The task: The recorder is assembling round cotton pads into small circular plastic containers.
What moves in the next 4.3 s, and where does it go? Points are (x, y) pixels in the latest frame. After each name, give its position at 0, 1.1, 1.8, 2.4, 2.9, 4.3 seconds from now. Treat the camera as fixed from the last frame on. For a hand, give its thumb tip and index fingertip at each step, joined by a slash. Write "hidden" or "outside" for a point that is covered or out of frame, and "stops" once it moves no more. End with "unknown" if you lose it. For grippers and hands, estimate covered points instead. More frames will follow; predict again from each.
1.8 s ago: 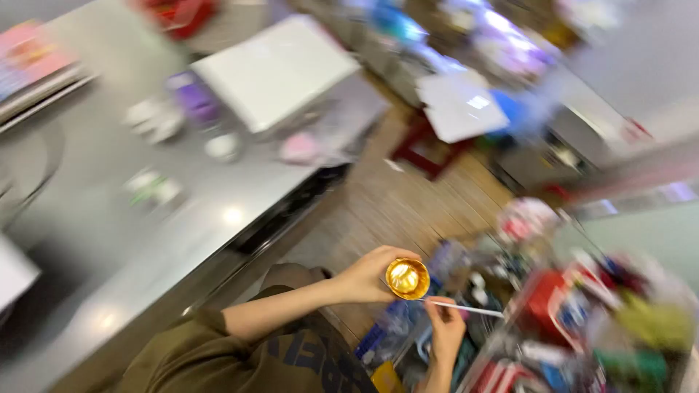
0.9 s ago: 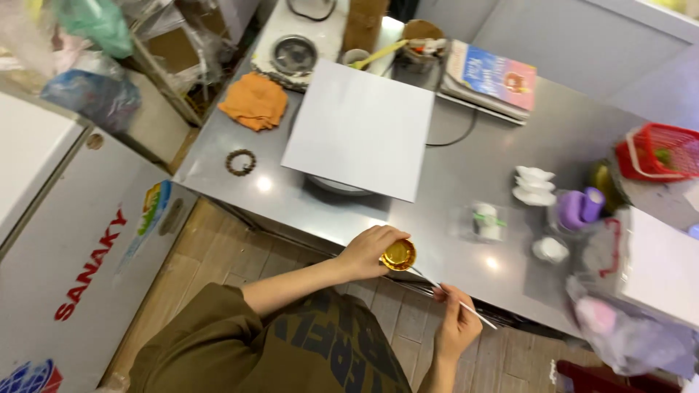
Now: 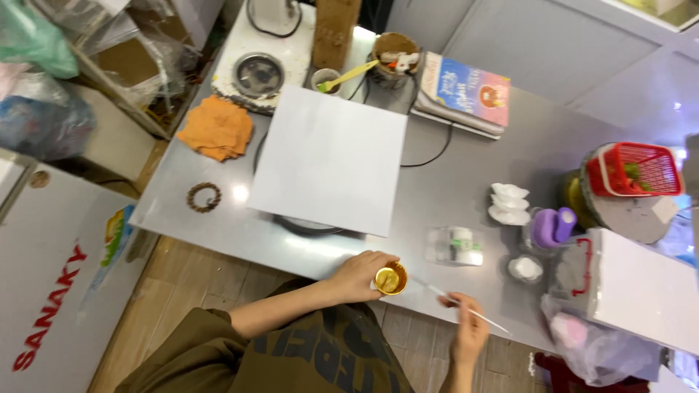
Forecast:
small gold cup: (390, 278) (374, 249) (225, 196) stops
thin white brush: (463, 306) (383, 245) (232, 193) stops
white square board: (330, 160) (330, 160) (291, 216) (214, 230) (115, 254) (128, 240)
left hand: (381, 294)/(396, 259) (262, 306)/(269, 293) (240, 252)/(243, 252) (175, 293)/(177, 300) (165, 259)/(117, 244) (242, 246)/(228, 216)
right hand: (471, 302)/(460, 295) (367, 279)/(384, 243) (348, 257)/(352, 250) (289, 241)/(290, 249) (227, 252)/(244, 252) (238, 237)/(230, 226)

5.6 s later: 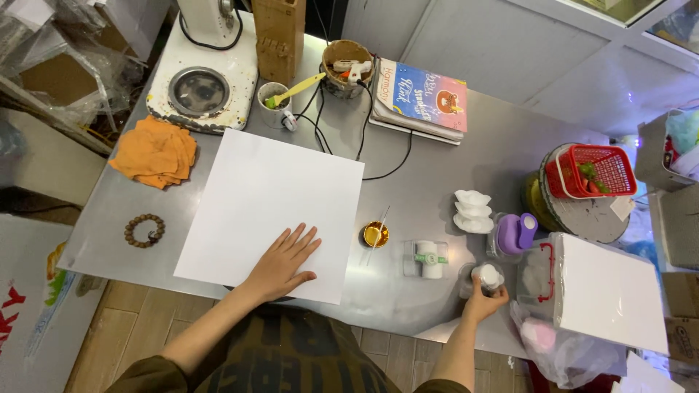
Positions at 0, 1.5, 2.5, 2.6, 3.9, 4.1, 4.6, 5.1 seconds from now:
small round plastic container: (488, 278) (299, 258) (311, 253) (312, 254) hidden hidden (326, 243) (318, 248)
small round clear lid: (489, 276) hidden hidden hidden hidden hidden (298, 248) (170, 198)
left hand: (317, 278)/(319, 240) (331, 257)/(339, 237) (335, 251)/(338, 226) (335, 252)/(338, 227) (341, 245)/(336, 230) (339, 244)/(337, 234) (332, 230)/(333, 225) (183, 188)/(186, 176)
right hand: (475, 274)/(501, 283) (314, 250)/(326, 216) (314, 246)/(328, 215) (311, 249)/(325, 216) (316, 246)/(331, 218) (318, 245)/(331, 218) (314, 247)/(333, 219) (314, 270)/(354, 219)

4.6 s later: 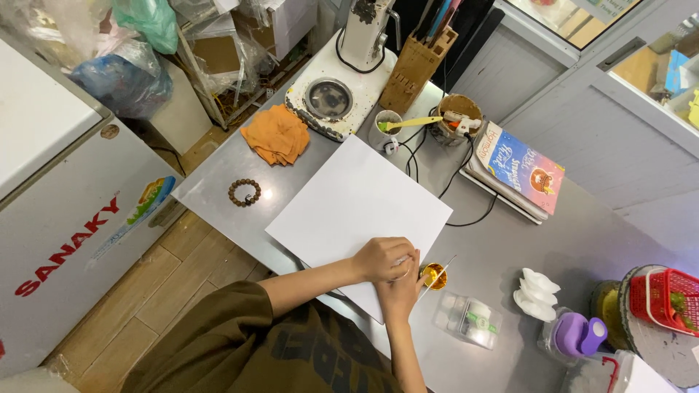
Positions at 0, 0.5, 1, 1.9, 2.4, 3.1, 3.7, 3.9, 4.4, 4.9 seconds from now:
small round clear lid: (400, 265) (297, 179) (273, 198) (277, 207) (277, 207) hidden hidden hidden hidden hidden
clear box of cotton pads: (466, 321) (466, 321) (473, 325) (403, 298) (393, 294) (412, 287) (419, 282) (426, 284) stops
clear box lid with green label: (473, 320) (473, 320) (479, 324) (407, 291) (396, 280) (256, 193) (265, 199) stops
left hand: (408, 260)/(409, 255) (295, 173)/(300, 164) (263, 188)/(264, 185) (367, 304)/(410, 248) (363, 304)/(401, 248) (267, 207)/(245, 184) (372, 271)/(381, 252) (405, 304)/(414, 289) (401, 298)/(407, 295) (406, 299)/(407, 293)
right hand: (378, 268)/(404, 249) (373, 290)/(427, 258) (453, 322)/(507, 341) (386, 315)/(471, 287) (377, 311)/(460, 284) (395, 319)/(488, 313) (395, 301)/(491, 322) (397, 299)/(496, 331) (394, 299)/(496, 343) (398, 297)/(492, 352)

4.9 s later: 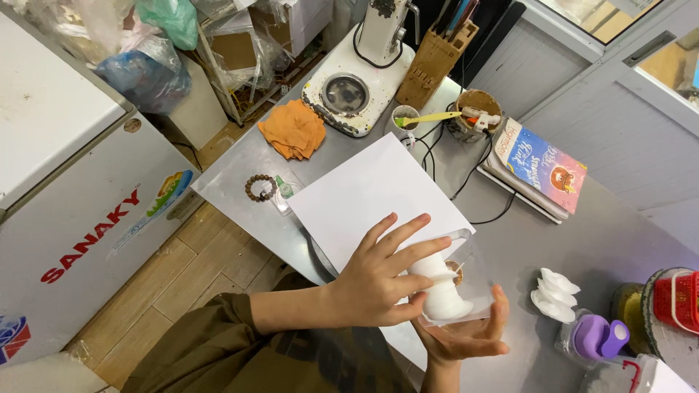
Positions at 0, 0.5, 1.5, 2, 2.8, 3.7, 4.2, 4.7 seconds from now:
clear box of cotton pads: (446, 279) (442, 260) (423, 214) stops
round white cotton pad: hidden hidden (449, 283) (443, 298) (352, 213) (344, 213) stops
round white cotton pad: hidden hidden hidden hidden (453, 294) (448, 307) (434, 301) (362, 182)
left hand: (422, 292)/(423, 286) (422, 272)/(421, 269) (425, 285)/(426, 281) (437, 301)/(434, 296) (369, 221)/(362, 221) (439, 331)/(434, 314) (432, 322)/(439, 297) (360, 185)/(357, 180)
right hand: (412, 291)/(510, 347) (413, 273)/(504, 302) (459, 280)/(455, 275) (457, 296)/(453, 286) (462, 292)/(469, 292) (448, 313)/(465, 315) (448, 300)/(457, 309) (403, 237)/(407, 234)

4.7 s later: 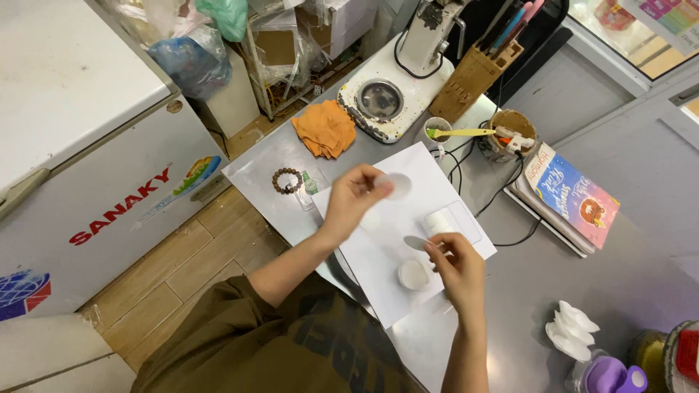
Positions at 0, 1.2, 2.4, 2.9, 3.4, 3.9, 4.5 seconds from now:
round white cotton pad: (393, 186) (424, 245) (435, 250) (434, 253) (432, 259) (428, 243) (379, 184)
round white cotton pad: (416, 242) hidden hidden hidden hidden hidden (432, 282)
left hand: (391, 189)/(388, 183) (417, 249)/(428, 231) (426, 257)/(427, 246) (427, 251)/(424, 235) (426, 253)/(424, 235) (419, 237)/(408, 230) (388, 186)/(388, 183)
right hand: (426, 245)/(431, 243) (433, 254)/(436, 249) (432, 259)/(435, 245) (435, 256)/(436, 251) (444, 257)/(434, 262) (427, 252)/(419, 258) (439, 278)/(439, 275)

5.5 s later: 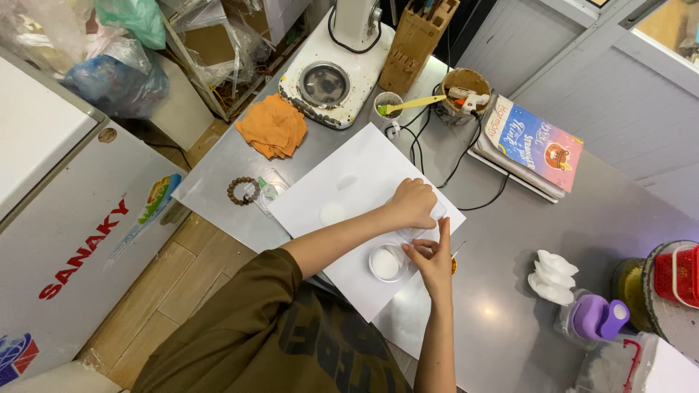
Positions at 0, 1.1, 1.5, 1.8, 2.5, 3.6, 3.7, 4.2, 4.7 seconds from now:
left hand: (427, 222)/(421, 212) (431, 210)/(419, 208) (422, 212)/(417, 209) (422, 224)/(421, 222) (414, 227)/(437, 214) (415, 210)/(422, 212) (412, 215)/(422, 213) (404, 215)/(410, 206) (416, 219)/(411, 212)

